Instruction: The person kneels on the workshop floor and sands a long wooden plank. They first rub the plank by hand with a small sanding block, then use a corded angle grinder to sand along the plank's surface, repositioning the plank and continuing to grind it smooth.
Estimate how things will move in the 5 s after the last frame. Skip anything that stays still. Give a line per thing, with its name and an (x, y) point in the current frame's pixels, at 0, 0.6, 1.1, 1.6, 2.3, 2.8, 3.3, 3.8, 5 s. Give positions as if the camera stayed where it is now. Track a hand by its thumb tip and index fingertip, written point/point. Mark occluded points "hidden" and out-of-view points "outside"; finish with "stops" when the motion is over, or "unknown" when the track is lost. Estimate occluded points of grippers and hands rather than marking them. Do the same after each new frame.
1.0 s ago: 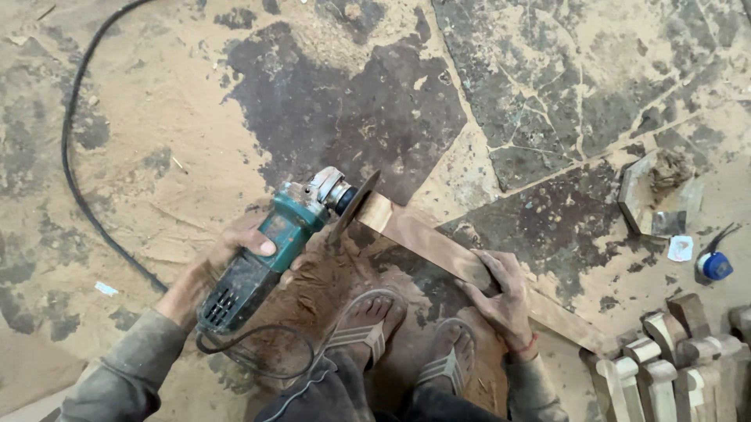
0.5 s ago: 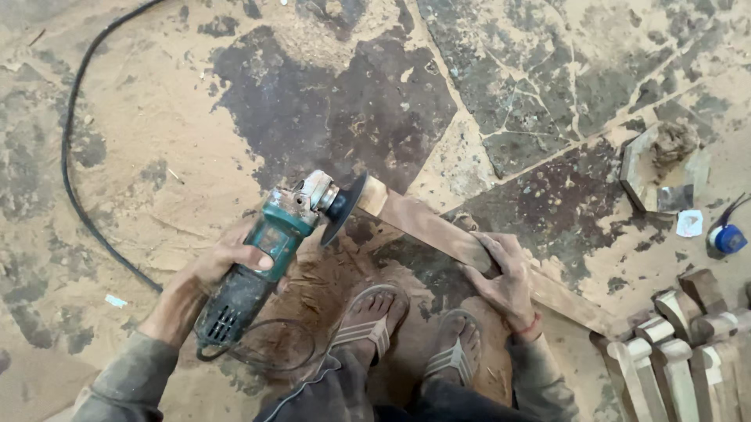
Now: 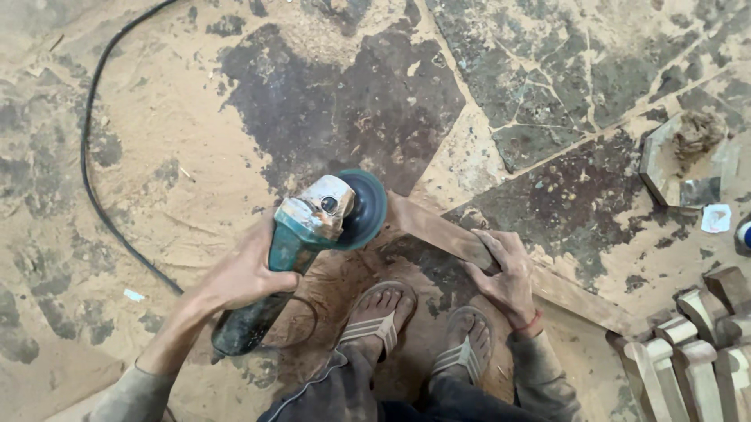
teal corded angle grinder: (291, 254) (282, 257) (293, 271) (282, 270) (290, 276) (295, 279) (298, 287) (327, 289) (316, 268)
left hand: (292, 279)/(284, 204) (280, 275)/(298, 240) (299, 298)/(288, 226) (283, 287)/(298, 246) (299, 298)/(302, 247) (287, 290)/(317, 275) (299, 311)/(315, 270) (320, 327)/(298, 254) (307, 310)/(289, 229)
right hand: (466, 264)/(476, 230) (473, 264)/(484, 230) (469, 267)/(477, 234) (473, 266)/(485, 234) (472, 267)/(485, 238) (483, 272)/(495, 240) (482, 265)/(496, 234) (472, 263)/(485, 233) (474, 266)/(488, 236)

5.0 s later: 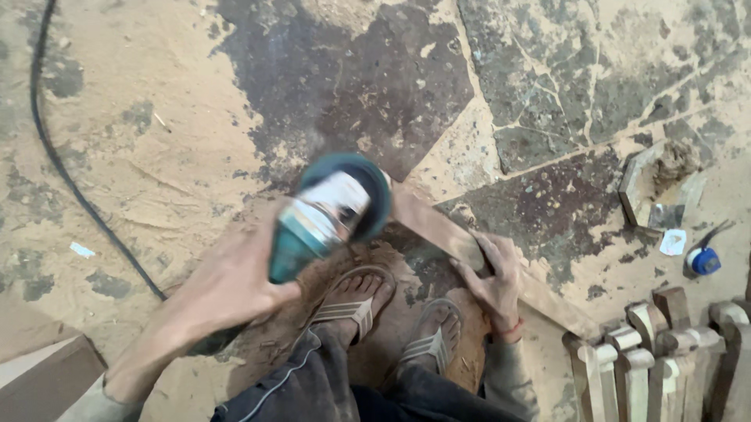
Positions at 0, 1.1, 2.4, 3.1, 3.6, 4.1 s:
teal corded angle grinder: (299, 244) (241, 222) (297, 203) (286, 201) (295, 210) (278, 205)
long wooden plank: (481, 257) (496, 237) (514, 233) stops
left hand: (286, 288)/(274, 199) (260, 250)/(225, 199) (302, 231)/(274, 158) (296, 226)/(266, 162) (303, 234)/(277, 167) (293, 227)/(266, 170)
right hand: (455, 260)/(474, 233) (464, 215)/(455, 204) (454, 229)/(440, 181) (456, 228)/(441, 181) (454, 228)/(439, 182) (467, 236)/(450, 189)

